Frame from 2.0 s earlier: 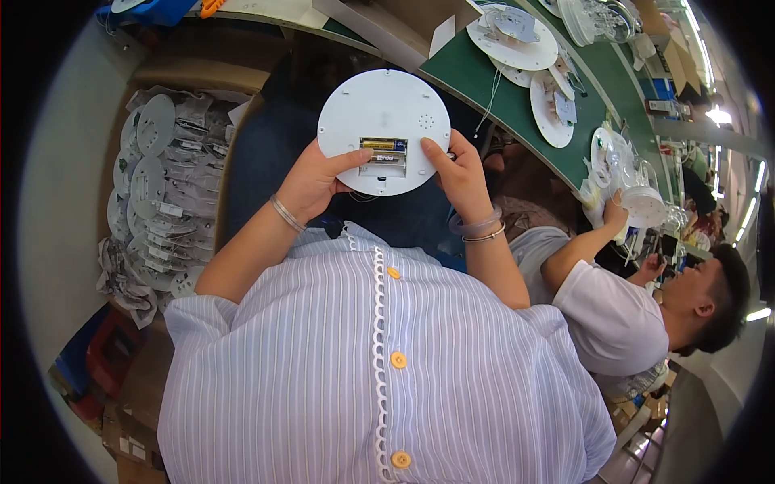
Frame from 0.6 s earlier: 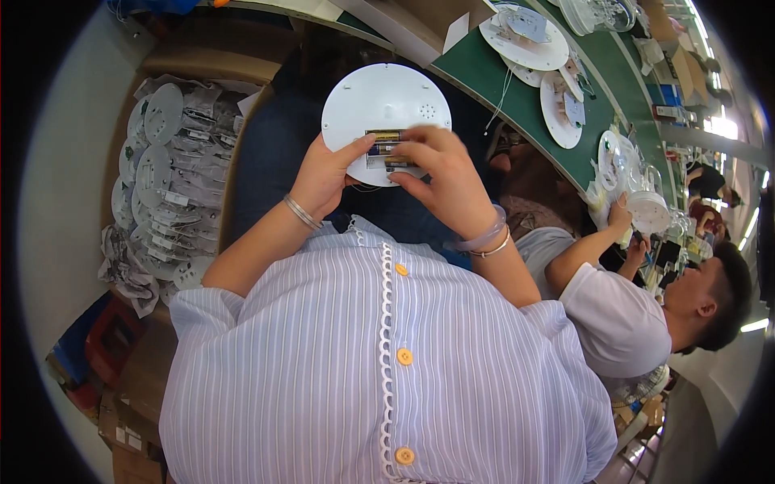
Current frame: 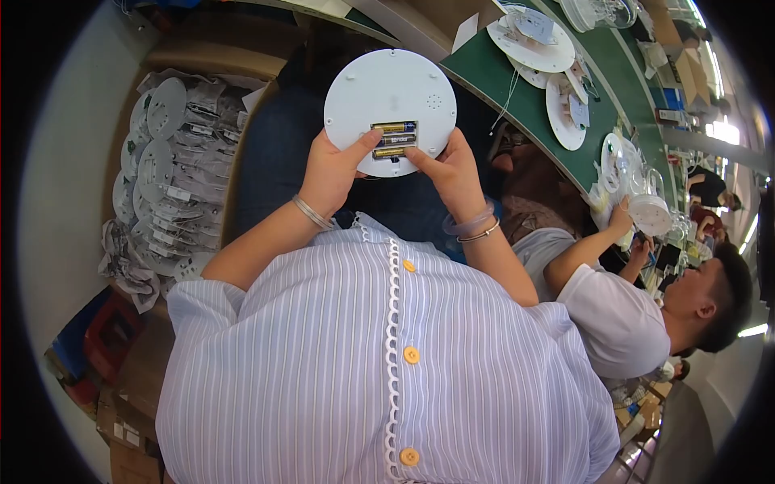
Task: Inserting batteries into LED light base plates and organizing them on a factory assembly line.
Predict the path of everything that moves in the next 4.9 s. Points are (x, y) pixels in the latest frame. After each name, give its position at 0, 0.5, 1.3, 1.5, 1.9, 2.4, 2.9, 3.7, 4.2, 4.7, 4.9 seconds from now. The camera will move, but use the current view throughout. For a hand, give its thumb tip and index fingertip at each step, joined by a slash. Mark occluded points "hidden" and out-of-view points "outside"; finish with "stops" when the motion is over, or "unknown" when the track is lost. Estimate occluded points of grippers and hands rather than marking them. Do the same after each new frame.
white round LED base plate: (390, 113) (357, 103) (121, 199) (120, 205) (133, 219) (136, 242) (423, 164) (596, 66) (594, 84) stops
gold and blue AA battery: (390, 152) (340, 166) hidden hidden hidden hidden hidden hidden hidden hidden hidden
left hand: (377, 133)/(372, 116) (308, 127)/(326, 96) (110, 212)/(117, 144) (110, 227)/(111, 155) (143, 180)/(131, 157) (169, 180)/(145, 172) (347, 182)/(371, 170) (219, 162)/(200, 132) (210, 208)/(197, 187) (206, 205)/(200, 188) (206, 207)/(202, 192)
right hand: (409, 150)/(421, 129) (362, 221)/(362, 144) (409, 206)/(389, 213) (429, 190)/(398, 198) (401, 227)/(373, 189) (412, 240)/(377, 195) (515, 149)/(450, 144) (602, 96)/(594, 86) (578, 71)/(557, 63) outside outside

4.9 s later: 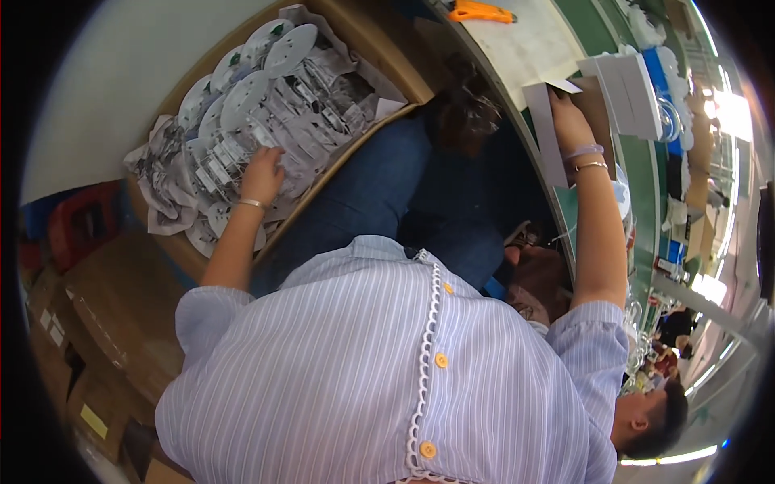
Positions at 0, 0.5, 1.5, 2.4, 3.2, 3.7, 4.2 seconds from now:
white round LED base plate: hidden (243, 97) (334, 87) (498, 181) (539, 198) (565, 216) (569, 213)
handful of AA batteries: hidden hidden hidden (588, 216) (598, 244) (598, 263) (575, 257)
left hand: (278, 166)/(283, 150) (259, 151)/(260, 145) (296, 82)/(297, 76) (471, 140)/(498, 151) (523, 174)/(538, 174) (528, 233)/(559, 232) (519, 207)/(568, 195)
right hand: (552, 106)/(546, 87) (550, 105)/(545, 91) (561, 117)/(558, 110) (595, 213)/(589, 206) (594, 246)/(597, 226) (604, 264)/(597, 248) (575, 259)/(566, 245)

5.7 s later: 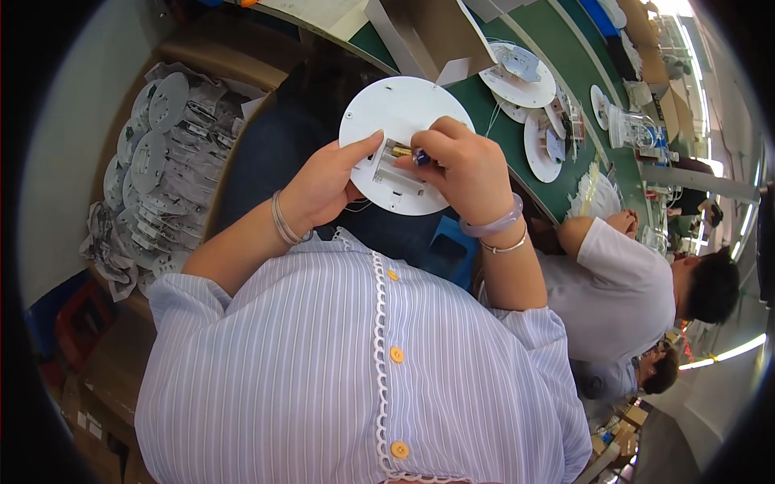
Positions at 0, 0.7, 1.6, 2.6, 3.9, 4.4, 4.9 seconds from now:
white round LED base plate: (406, 145) (386, 125) (384, 137) (387, 116) (382, 110) (386, 119) (384, 120)
handful of AA batteries: (412, 155) (485, 140) (405, 158) (428, 134) (488, 127) (437, 150) (388, 139)
left hand: (378, 132)/(389, 133) (361, 132)/(370, 119) (362, 146)/(367, 132) (348, 120)/(378, 110) (357, 120)/(376, 108) (364, 125)/(382, 118) (375, 147)/(383, 121)
right hand: (416, 162)/(426, 150) (468, 133)/(460, 138) (397, 160)/(410, 159) (407, 148)/(435, 135) (464, 127)/(472, 121) (418, 155)/(430, 134) (442, 146)/(460, 125)

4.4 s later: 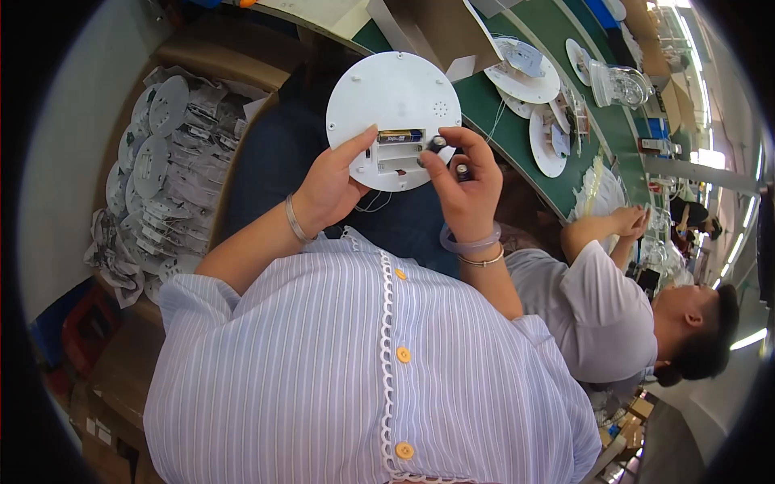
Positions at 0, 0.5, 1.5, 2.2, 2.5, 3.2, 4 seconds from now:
white round LED base plate: (394, 121) (393, 122) (404, 120) (400, 117) (401, 117) (369, 62) (331, 54)
handful of AA batteries: (446, 152) (397, 142) (406, 143) (410, 142) (408, 146) (374, 94) (324, 97)
left hand: (372, 128)/(389, 119) (384, 151)/(390, 122) (375, 141)/(380, 123) (368, 130)/(380, 121) (367, 134)/(379, 124) (295, 96)/(321, 74) (245, 105)/(279, 72)
right hand: (427, 157)/(439, 136) (450, 147)/(468, 126) (470, 144)/(476, 133) (434, 156)/(452, 140) (435, 152)/(437, 137) (365, 212)/(355, 192) (349, 209)/(350, 169)

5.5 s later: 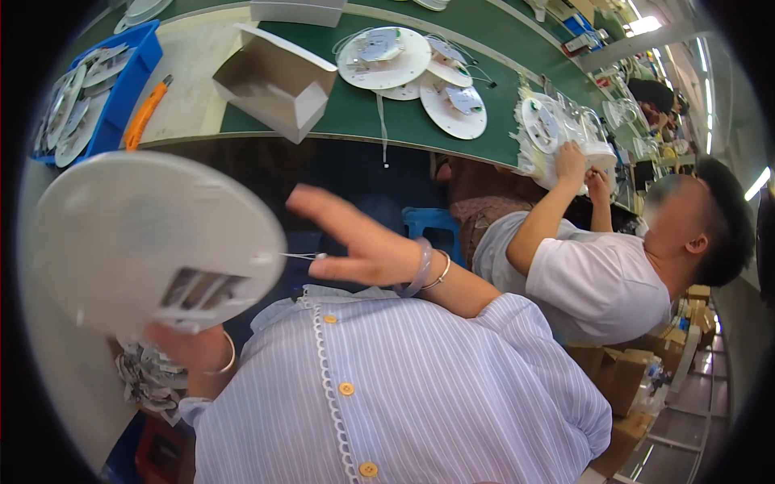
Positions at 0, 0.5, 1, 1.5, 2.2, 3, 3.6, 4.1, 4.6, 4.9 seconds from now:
white round LED base plate: (157, 242) (423, 69) (481, 75) stops
open white cardboard box: (276, 82) (276, 82) (257, 84) (295, 104) (433, 319) hidden hidden hidden hidden hidden
left hand: (162, 328)/(130, 293) (225, 223)/(218, 175) (320, 153)/(297, 123) (330, 186)/(319, 175) (313, 209)/(315, 193) (305, 171)/(304, 159) unknown
right hand: (318, 268)/(301, 205) (468, 117)/(439, 101) (489, 89)/(475, 74) (367, 161)/(365, 121) (438, 331)/(417, 327) outside (414, 313)/(417, 297) (404, 314)/(406, 293) (382, 276)/(383, 246) (371, 261)/(372, 229)

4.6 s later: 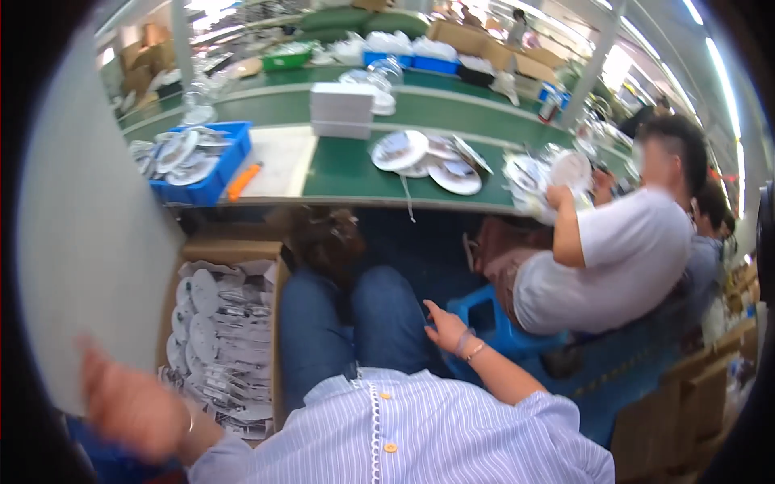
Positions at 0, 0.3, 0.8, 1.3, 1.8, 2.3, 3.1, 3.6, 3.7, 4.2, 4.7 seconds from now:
white round LED base plate: hidden hidden hidden hidden hidden (212, 287) (215, 264) (231, 283) (229, 291) (218, 296) (233, 295)
closed white cardboard box: (343, 99) (343, 99) (343, 99) (343, 99) (343, 99) (343, 99) (343, 99) (343, 99) (352, 101) (353, 105) (352, 178)
left hand: (126, 440)/(95, 386) (236, 384)/(223, 370) (235, 386)/(214, 378) (234, 336)/(216, 323) (213, 326)/(197, 316) (209, 304)/(205, 303) (199, 284)/(196, 291) (211, 301)/(213, 313) (209, 309)/(211, 321) (205, 309)/(203, 320) (220, 306)/(218, 314)
right hand: (428, 328)/(428, 301) (417, 310)/(417, 283) (414, 305)/(413, 276) (410, 295)/(401, 266) (417, 300)/(409, 272) (419, 306)/(415, 277) (402, 274)/(398, 244) (374, 121)/(372, 98) (374, 112)/(377, 88) (364, 115)/(381, 97) (363, 195)/(378, 169)

